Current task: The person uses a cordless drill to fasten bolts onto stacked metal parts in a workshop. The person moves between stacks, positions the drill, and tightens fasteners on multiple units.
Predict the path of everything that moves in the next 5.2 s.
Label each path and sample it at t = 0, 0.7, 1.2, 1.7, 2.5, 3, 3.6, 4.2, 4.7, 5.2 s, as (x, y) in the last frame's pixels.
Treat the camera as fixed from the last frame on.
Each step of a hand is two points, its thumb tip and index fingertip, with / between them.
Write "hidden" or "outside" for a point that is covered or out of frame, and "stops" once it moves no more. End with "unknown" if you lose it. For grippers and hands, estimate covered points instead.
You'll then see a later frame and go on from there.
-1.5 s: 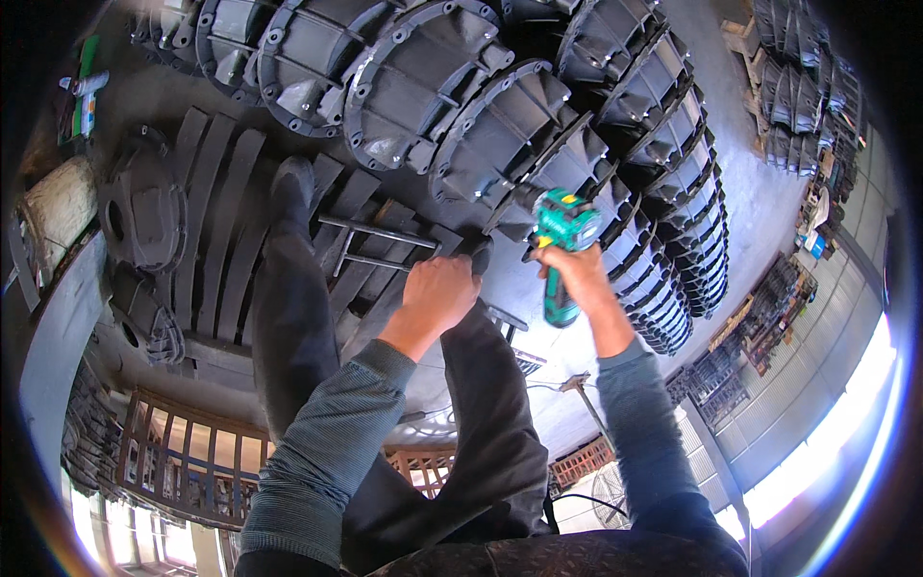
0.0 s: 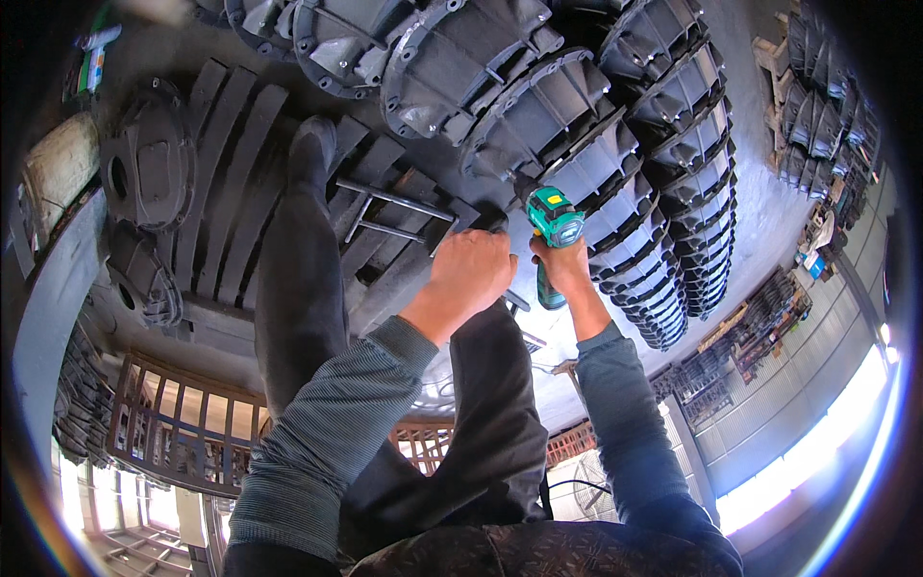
teal cordless drill: (552, 219) (565, 238) (494, 173) (491, 181) (474, 179) (605, 98) (608, 62) (608, 62) (604, 64) (615, 45)
left hand: (513, 260)/(491, 257) (466, 262)/(444, 261) (458, 260)/(451, 263) (459, 259)/(441, 262) (453, 274)/(437, 273) (462, 272)/(440, 269) (468, 257)/(446, 257) stops
right hand: (532, 243)/(536, 242) (538, 264)/(537, 258) (465, 207)/(470, 207) (461, 205)/(477, 200) (458, 209)/(477, 198) (566, 121)/(566, 111) (577, 81)/(574, 74) (578, 89)/(580, 82) (576, 91)/(577, 86) (579, 71)/(581, 65)

